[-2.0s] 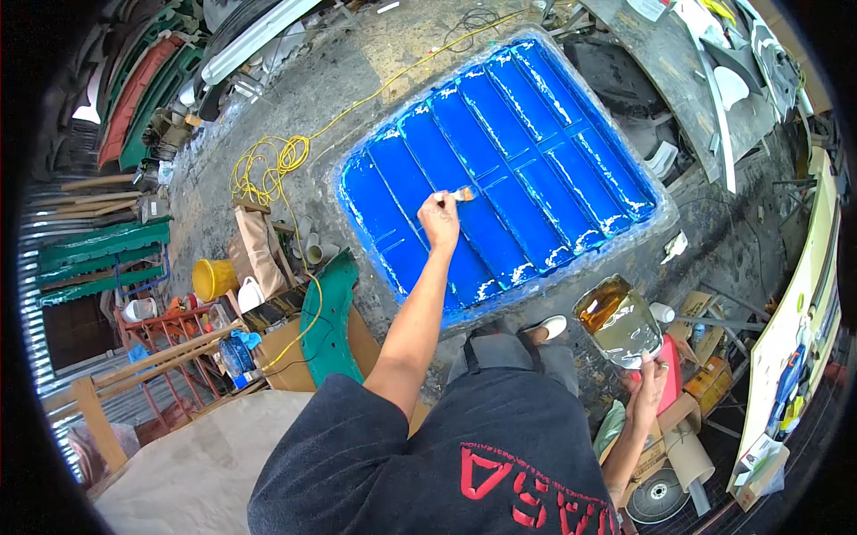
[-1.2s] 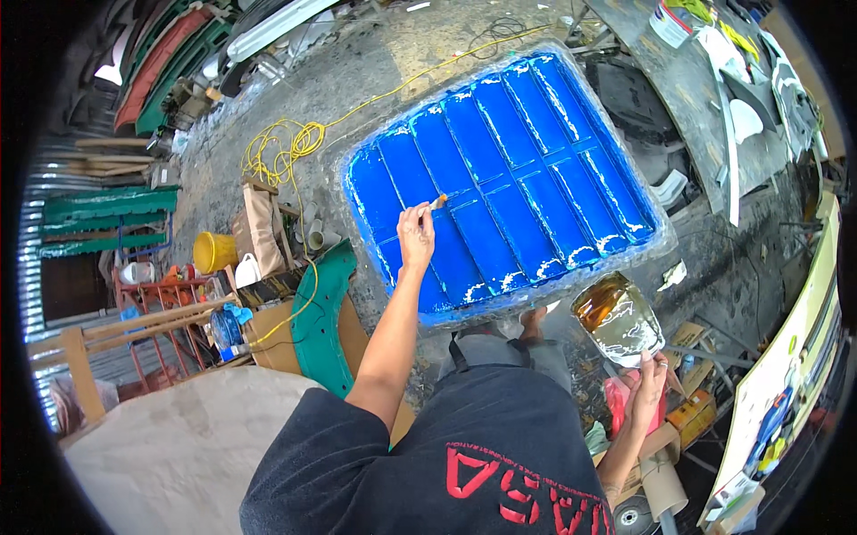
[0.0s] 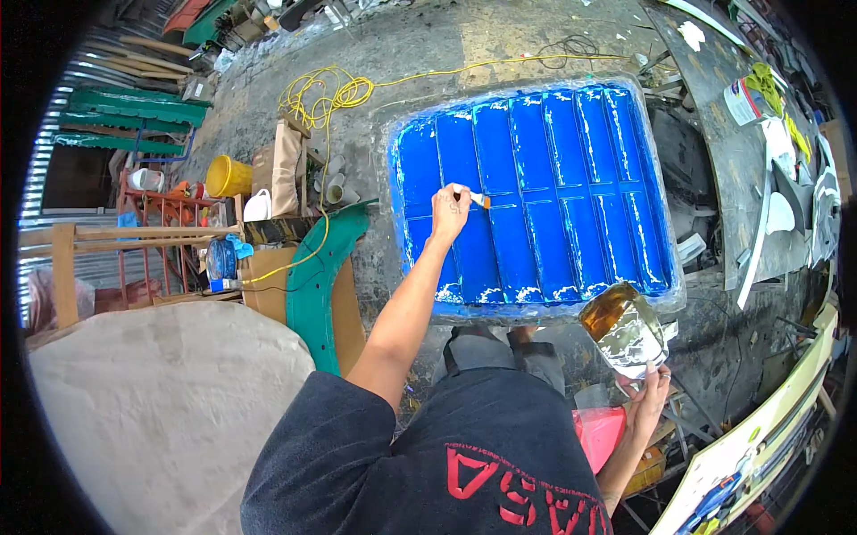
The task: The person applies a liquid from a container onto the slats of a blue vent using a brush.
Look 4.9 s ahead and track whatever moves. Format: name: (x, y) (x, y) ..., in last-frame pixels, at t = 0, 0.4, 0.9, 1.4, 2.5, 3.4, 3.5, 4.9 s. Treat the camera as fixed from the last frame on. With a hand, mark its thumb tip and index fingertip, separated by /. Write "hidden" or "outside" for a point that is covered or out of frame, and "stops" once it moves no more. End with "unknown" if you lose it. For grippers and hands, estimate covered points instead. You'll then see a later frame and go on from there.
small paintbrush with pale handle: (474, 198) (475, 215) (465, 199) (450, 204) (453, 201) (521, 260) (520, 285) (505, 286)
clear plastic container of amber liquid: (624, 330) (611, 335) (610, 339) (612, 340) (609, 340) (623, 345) (623, 342) (573, 319)
left hand: (466, 188)/(467, 190) (473, 222)/(481, 216) (460, 194)/(460, 194) (447, 202)/(446, 200) (444, 208)/(451, 200) (521, 277)/(526, 267) (515, 300)/(525, 291) (483, 278)/(489, 280)
right hand: (653, 364)/(655, 358) (640, 373)/(639, 367) (638, 377)/(639, 371) (642, 376)/(642, 372) (637, 381)/(637, 376) (643, 383)/(647, 378) (647, 378)/(649, 373) (592, 334)/(611, 321)

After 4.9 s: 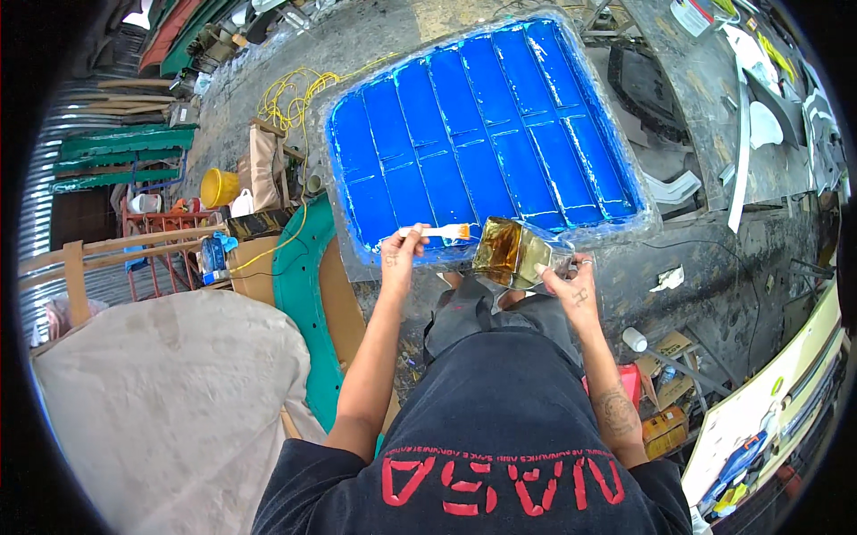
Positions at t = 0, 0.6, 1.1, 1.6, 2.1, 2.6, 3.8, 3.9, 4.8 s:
small paintbrush with pale handle: (443, 231) (442, 237) (432, 231) (443, 231) (435, 221) (430, 177) (480, 222) (468, 192) (476, 205)
clear plastic container of amber liquid: (520, 255) (559, 268) (577, 271) (586, 276) (590, 280) (582, 292) (575, 315) (575, 312) (569, 283)
left hand: (418, 226)/(427, 228) (430, 224)/(428, 232) (418, 221)/(422, 225) (441, 237)/(451, 230) (433, 236)/(442, 223) (428, 173)/(432, 173) (472, 217)/(477, 217) (461, 184)/(465, 186) (474, 215)/(483, 208)
right hand: (542, 269)/(568, 255) (586, 288)/(602, 283) (607, 292)/(619, 282) (618, 299)/(628, 290) (619, 311)/(630, 307) (609, 332)/(612, 331) (593, 353)/(600, 354) (596, 349)/(604, 350) (591, 310)/(607, 311)

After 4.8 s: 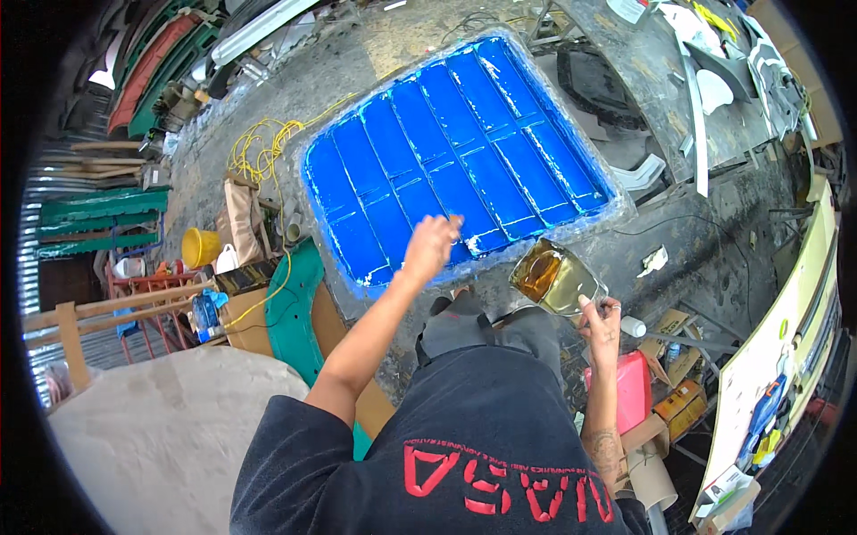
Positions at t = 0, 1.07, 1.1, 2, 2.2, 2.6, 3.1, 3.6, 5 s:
small paintbrush with pale handle: (454, 225) (427, 181) (429, 177) (419, 164) (435, 161) (511, 247) (495, 221) (509, 248) (485, 230)
clear plastic container of amber liquid: (557, 280) (542, 254) (544, 255) (550, 248) (553, 250) (547, 255) (553, 271) (576, 282) (583, 266)
left hand: (454, 234)/(461, 226) (425, 177)/(428, 178) (422, 169)/(424, 170) (416, 155)/(413, 165) (429, 161)/(432, 160) (512, 249)/(517, 243) (483, 209)/(490, 211) (502, 261)/(511, 252) (485, 245)/(490, 234)
right hand: (583, 299)/(599, 298) (573, 274)/(589, 273) (576, 275)/(591, 274) (583, 267)/(597, 267) (584, 271)/(600, 271) (566, 274)/(587, 274) (577, 290)/(593, 294) (604, 303)/(615, 309) (614, 289)/(620, 294)

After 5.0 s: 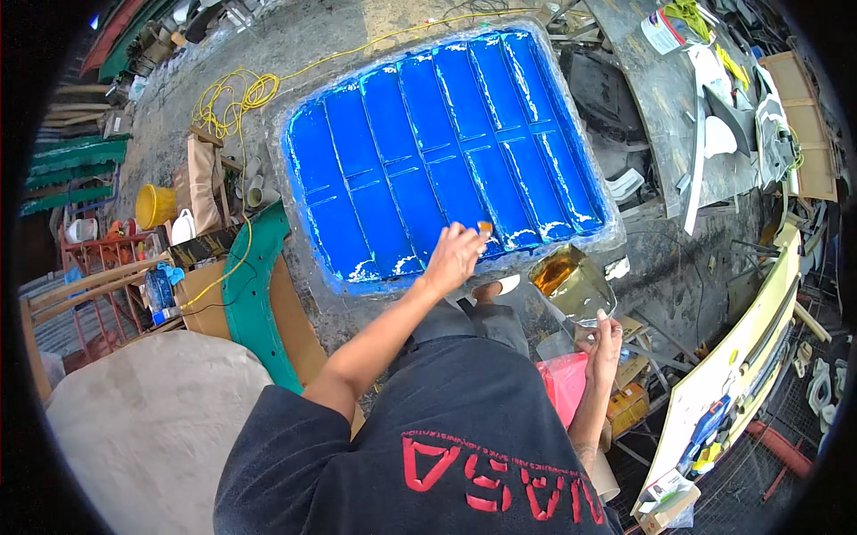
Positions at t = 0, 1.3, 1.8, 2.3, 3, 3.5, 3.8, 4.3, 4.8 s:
small paintbrush with pale handle: (482, 234) (448, 141) (471, 206) (446, 154) (485, 210) (442, 200) (442, 157) (444, 185) (465, 241)
clear plastic container of amber liquid: (573, 285) (581, 288) (578, 279) (575, 276) (523, 239) (508, 265) (538, 298) (591, 329) (608, 325)
left hand: (480, 249)/(487, 239) (443, 133)/(445, 141) (468, 208)/(470, 204) (448, 155)/(451, 148) (477, 207)/(482, 203) (429, 184)/(434, 188) (435, 155)/(435, 156) (438, 178)/(442, 180) (461, 240)/(466, 237)
right hand: (602, 313)/(603, 315) (609, 316)/(609, 317) (608, 305)/(609, 307) (607, 303)/(608, 305) (546, 257)/(563, 253) (529, 281)/(550, 280) (561, 328)/(571, 324) (610, 362)/(610, 357) (627, 358)/(623, 354)

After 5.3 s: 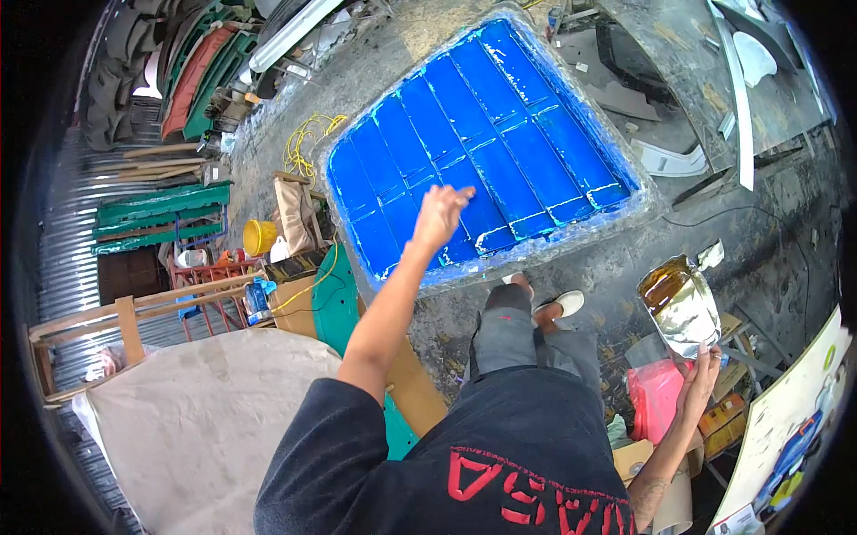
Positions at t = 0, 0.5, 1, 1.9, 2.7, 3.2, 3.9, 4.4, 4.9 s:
small paintbrush with pale handle: (463, 195) (466, 187) (491, 239) (495, 250) (466, 246) (474, 255) (480, 237) (476, 251) (481, 250)
clear plastic container of amber liquid: (679, 306) (682, 259) (657, 226) (661, 174) (669, 172) (649, 168) (629, 173) (642, 176) (668, 185)
left hand: (462, 202)/(470, 202) (458, 178)/(464, 181) (486, 245)/(495, 239) (492, 268)/(498, 251) (446, 248)/(453, 252) (457, 252)/(460, 256) (481, 254)/(479, 238) (474, 258)/(474, 251) (463, 241)/(465, 250)
right hand: (708, 346)/(709, 339) (716, 299)/(720, 291) (700, 257)/(704, 247) (710, 176)/(705, 165) (717, 175)/(712, 168) (699, 176)/(700, 168) (678, 176)/(683, 168) (694, 175)/(689, 163) (716, 188)/(712, 174)

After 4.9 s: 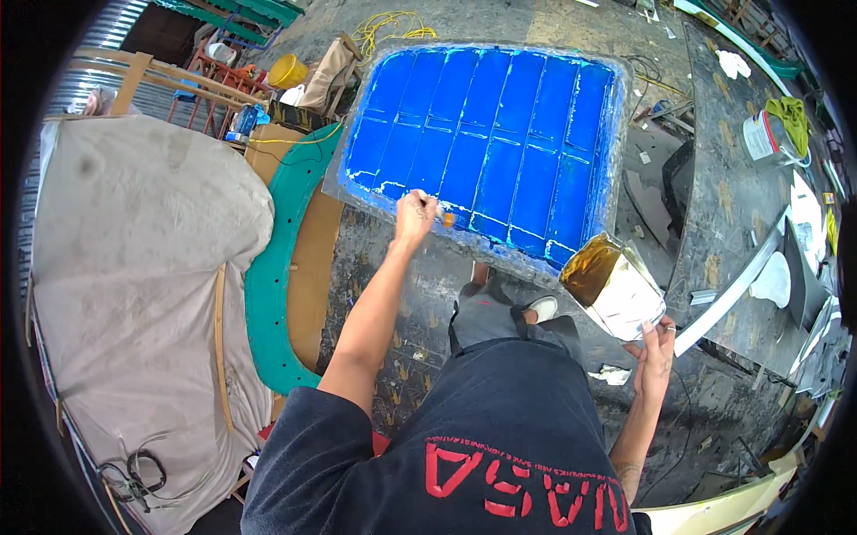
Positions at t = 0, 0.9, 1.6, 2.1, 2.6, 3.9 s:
small paintbrush with pale handle: (439, 213) (492, 140) (481, 177) (484, 167) (495, 136) (482, 206)
clear plastic container of amber liquid: (613, 288) (564, 240) (528, 249) (562, 268) (588, 292) (607, 298)
left hand: (432, 195)/(428, 203) (490, 134)/(489, 137) (475, 164)/(479, 169) (475, 176)/(490, 170) (491, 126)/(493, 128) (466, 217)/(487, 208)
right hand: (647, 324)/(655, 313) (585, 269)/(607, 273) (541, 271)/(569, 279) (581, 303)/(598, 306) (607, 329)/(619, 329) (631, 336)/(642, 329)

